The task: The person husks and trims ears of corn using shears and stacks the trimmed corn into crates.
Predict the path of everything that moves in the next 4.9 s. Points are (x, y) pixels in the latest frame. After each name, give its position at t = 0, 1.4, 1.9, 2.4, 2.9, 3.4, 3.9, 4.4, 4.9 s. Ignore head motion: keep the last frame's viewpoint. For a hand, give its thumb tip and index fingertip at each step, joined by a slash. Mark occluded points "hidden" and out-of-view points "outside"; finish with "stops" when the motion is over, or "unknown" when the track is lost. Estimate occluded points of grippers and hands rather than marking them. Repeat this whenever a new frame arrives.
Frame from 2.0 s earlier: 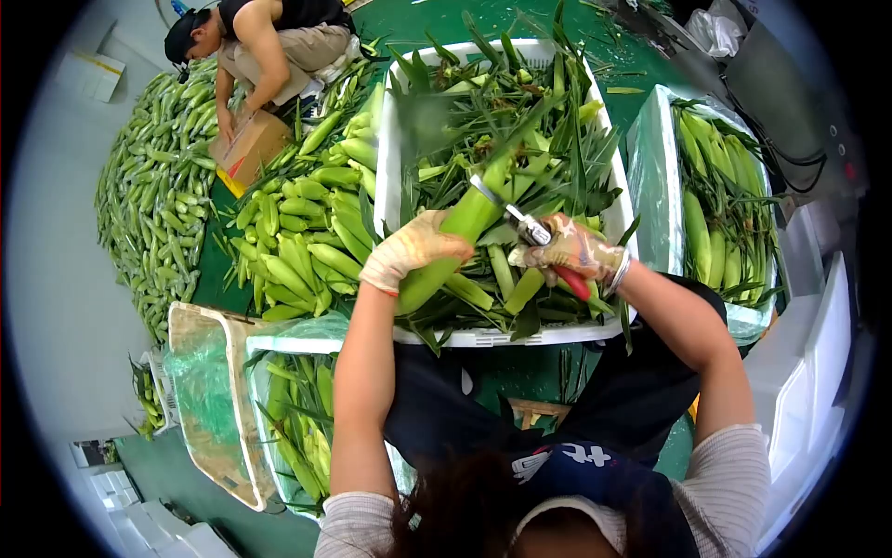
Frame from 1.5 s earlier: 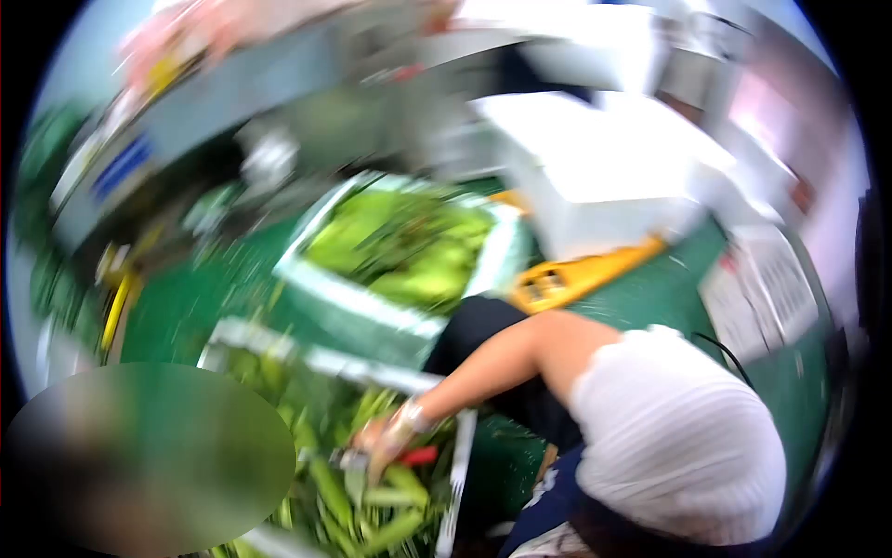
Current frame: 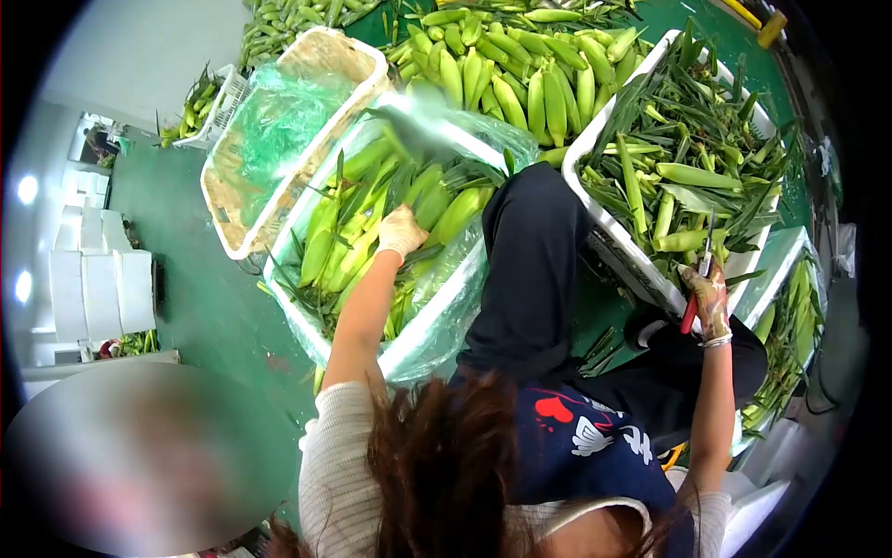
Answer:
red-handled shears: (702, 268) (760, 219) (727, 190) (719, 177) (732, 194) (723, 212) (734, 219) (732, 211) (710, 213)
ear of corn in green husk: (422, 195) (671, 77) (685, 109) (674, 151) (680, 162) (697, 156) (693, 154) (570, 33) hidden
left hand: (422, 232)/(404, 214) (610, 22)/(630, 28) (632, 54)/(636, 61) (672, 118)/(681, 93) (702, 152)/(697, 128) (703, 177)/(697, 142) (712, 174)/(704, 159) (536, 17)/(539, 24) (433, 169)/(419, 164)
right hand: (685, 270)/(693, 260) (763, 215)/(769, 220) (711, 185)/(726, 186) (703, 168)/(713, 167) (719, 196)/(721, 180) (711, 217)/(717, 202) (722, 229)/(713, 212) (725, 205)/(704, 204) (698, 212)/(686, 213)

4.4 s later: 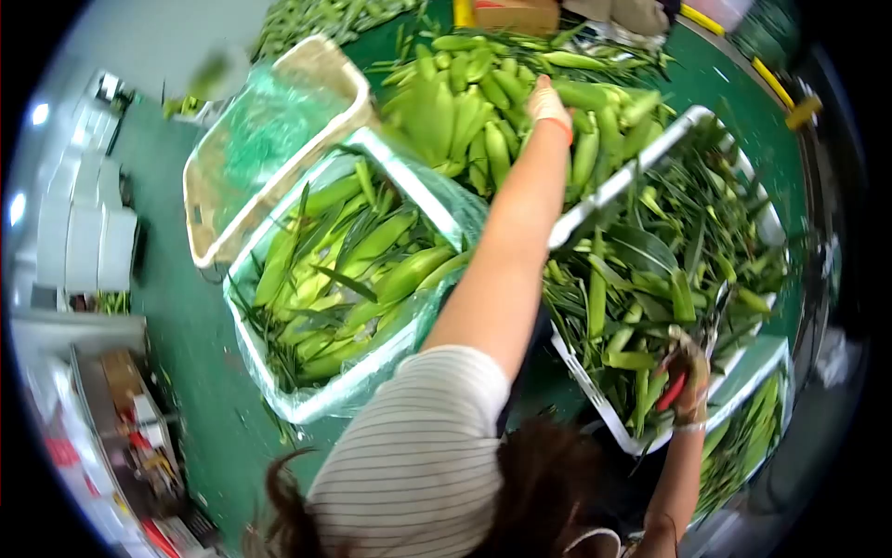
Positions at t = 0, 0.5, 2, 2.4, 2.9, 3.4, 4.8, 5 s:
red-handled shears: (701, 349) (676, 343) (680, 350) (698, 375) (710, 353) (675, 358) (681, 357) (726, 370)
ear of corn in green husk: hidden hidden (665, 255) (676, 331) (607, 136) hidden hidden hidden
ear of corn in green husk: (413, 273) (413, 273) (413, 273) (413, 273) (413, 273) (413, 273) (662, 275) (680, 267)
left hand: (543, 72)/(546, 79) (397, 222)/(385, 212) (706, 254)/(700, 229) (692, 354)/(686, 349) (585, 77)/(587, 88) (431, 160)/(422, 182) (713, 291)/(669, 299) (717, 314)/(681, 298)
right hand: (694, 343)/(673, 331) (663, 340)/(651, 334) (660, 361)/(690, 337) (676, 394)/(705, 325) (693, 352)/(690, 349) (657, 355)/(664, 346) (670, 374)/(677, 372) (707, 364)/(731, 348)

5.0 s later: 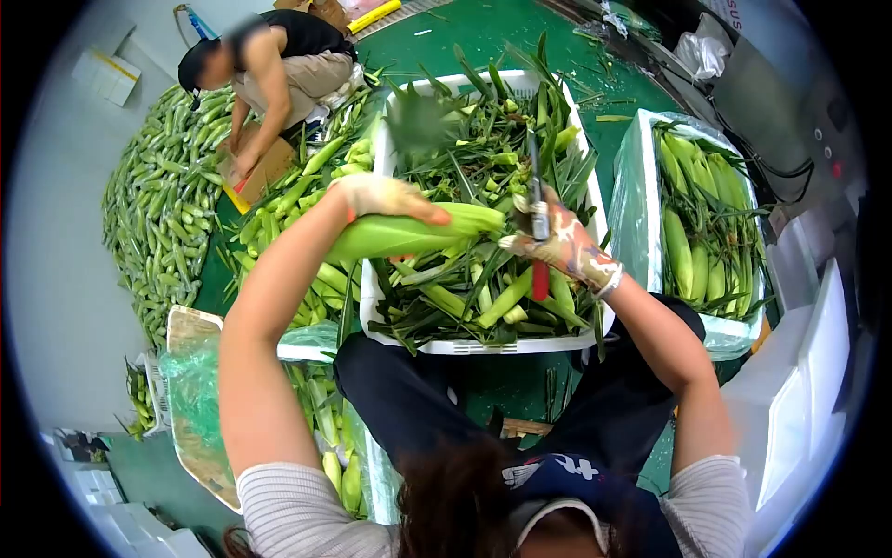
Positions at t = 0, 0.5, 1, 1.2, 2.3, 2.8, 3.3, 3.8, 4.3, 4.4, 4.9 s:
red-handled shears: (539, 223) (523, 244) (534, 220) (505, 248) (523, 225) (521, 250) (519, 270) (564, 256) (525, 279) (500, 304) (510, 243)
ear of corn in green husk: (404, 233) (439, 208) (384, 227) (399, 240) (375, 258) hidden hidden hidden hidden hidden hidden
ear of corn in green husk: hidden hidden hidden hidden hidden hidden hidden hidden (302, 399) (268, 374) (448, 227)
leafy corn stalk piece: (375, 366) (375, 366) (375, 366) (375, 366) (375, 366) (375, 366) (369, 358) (504, 194) (546, 209) stops
left hand: (449, 223)/(432, 243) (408, 200)/(417, 201) (350, 186)/(372, 193) (416, 216)/(403, 203) (354, 210)/(383, 215) unknown
right hand: (509, 245)/(528, 206) (503, 263)/(515, 222) (522, 236)/(537, 210) (496, 274)/(515, 223) (502, 242)/(502, 248) unknown

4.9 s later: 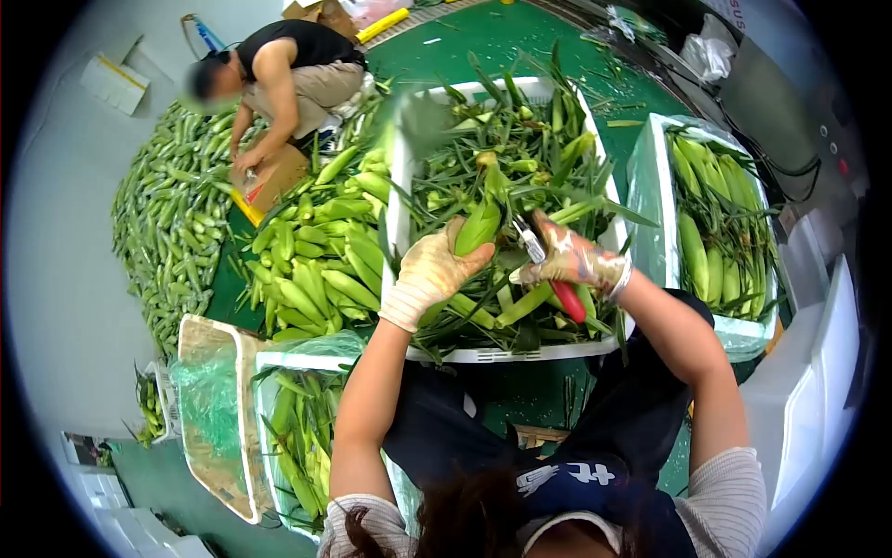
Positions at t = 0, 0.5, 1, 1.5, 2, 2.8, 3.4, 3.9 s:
red-handled shears: (535, 250) (562, 229) (543, 231) (513, 271) (518, 247) (595, 158) (480, 273) (554, 151)
ear of corn in green husk: (474, 234) (429, 251) (456, 266) (413, 203) (417, 261) (415, 222) (309, 185) (299, 228)
left hand: (488, 246)/(459, 220) (450, 235)/(443, 218) (457, 233)/(483, 253) (342, 211)/(354, 207) (370, 202)/(401, 220) (405, 210)/(399, 184) (324, 194)/(319, 204) (313, 233)/(299, 240)
right hand: (520, 282)/(519, 227) (540, 257)/(544, 250) (528, 258)/(531, 249) (489, 299)/(524, 253) (488, 263)/(505, 251) (576, 163)/(579, 152) (494, 266)/(489, 242) (552, 146)/(551, 136)

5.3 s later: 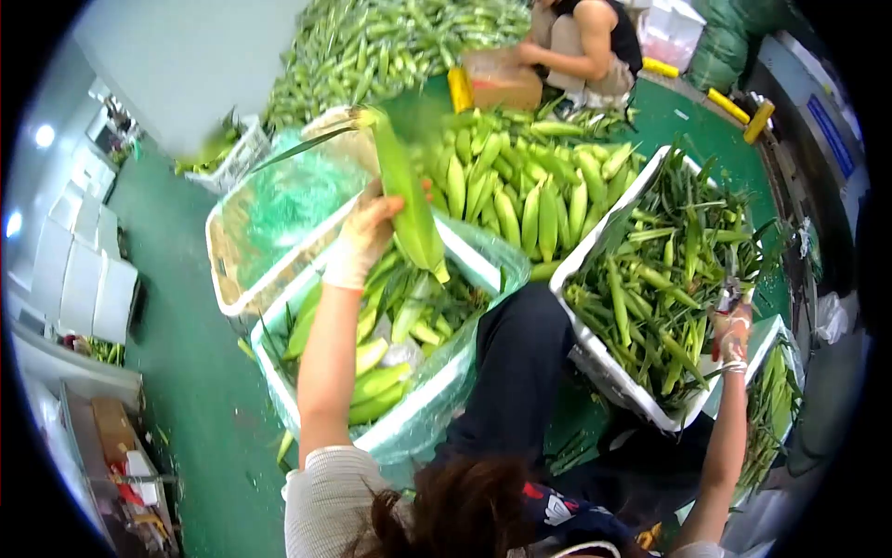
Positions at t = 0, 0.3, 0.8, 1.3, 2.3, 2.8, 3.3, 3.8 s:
red-handled shears: (728, 296) (699, 308) (705, 324) (715, 315) (679, 334) (675, 336) (660, 357) (641, 354)
ear of corn in green husk: (406, 198) (632, 200) (662, 289) (685, 292) hidden hidden hidden hidden
ear of corn in pale green husk: hidden hidden hidden hidden hidden (369, 352) (353, 341) (460, 243)
left hand: (411, 208)/(416, 178) (658, 202)/(641, 164) (685, 297)/(681, 277) (708, 276)/(698, 279) (530, 147)/(534, 149) (361, 311)/(354, 309) (348, 371)/(327, 356) (440, 290)/(424, 257)
right hand: (712, 307)/(735, 296) (686, 323)/(713, 290) (692, 337)/(696, 331) (706, 318)/(706, 313) (665, 337)/(665, 331) (663, 342)/(667, 332) (647, 356)/(650, 342) (619, 366)/(648, 322)

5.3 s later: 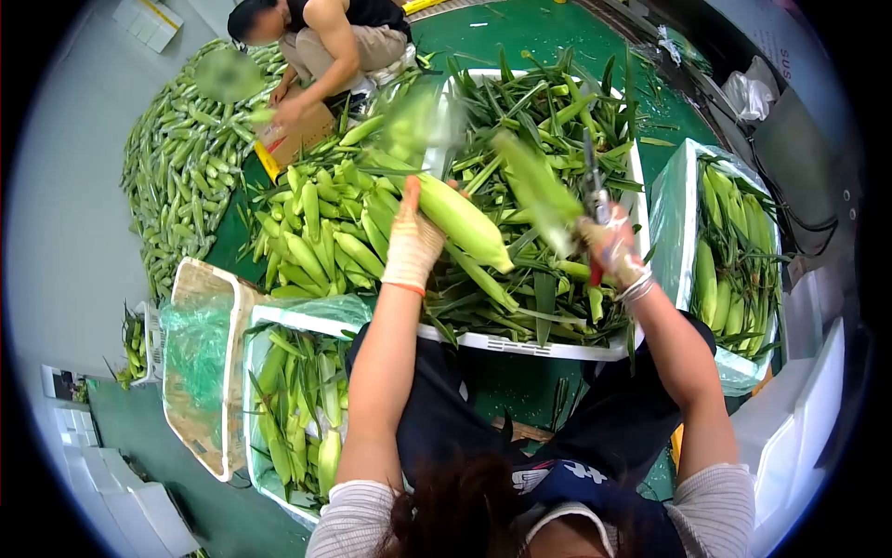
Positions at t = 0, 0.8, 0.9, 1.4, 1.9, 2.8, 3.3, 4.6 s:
red-handled shears: (598, 206) (584, 235) (573, 256) (582, 226) (562, 259) (500, 274) (594, 219) (602, 172)
ear of corn in pale green husk: (457, 220) (469, 238) (475, 245) (392, 211) hidden hidden hidden hidden
ear of corn in green husk: hidden hidden hidden hidden hidden (397, 245) (470, 226) (473, 202)
left hand: (407, 179)/(433, 179) (489, 227)/(493, 219) (475, 220)/(501, 228) (364, 176)/(380, 177) (240, 284)/(244, 278) (428, 248)/(420, 206) (489, 173)/(480, 166) (459, 175)/(453, 171)
right hand: (578, 216)/(582, 216) (564, 264)/(570, 265) (558, 287)/(552, 272) (570, 236)/(561, 240) (555, 265)/(556, 274) (486, 309)/(506, 247) (563, 241)/(571, 239) (573, 177)/(578, 176)

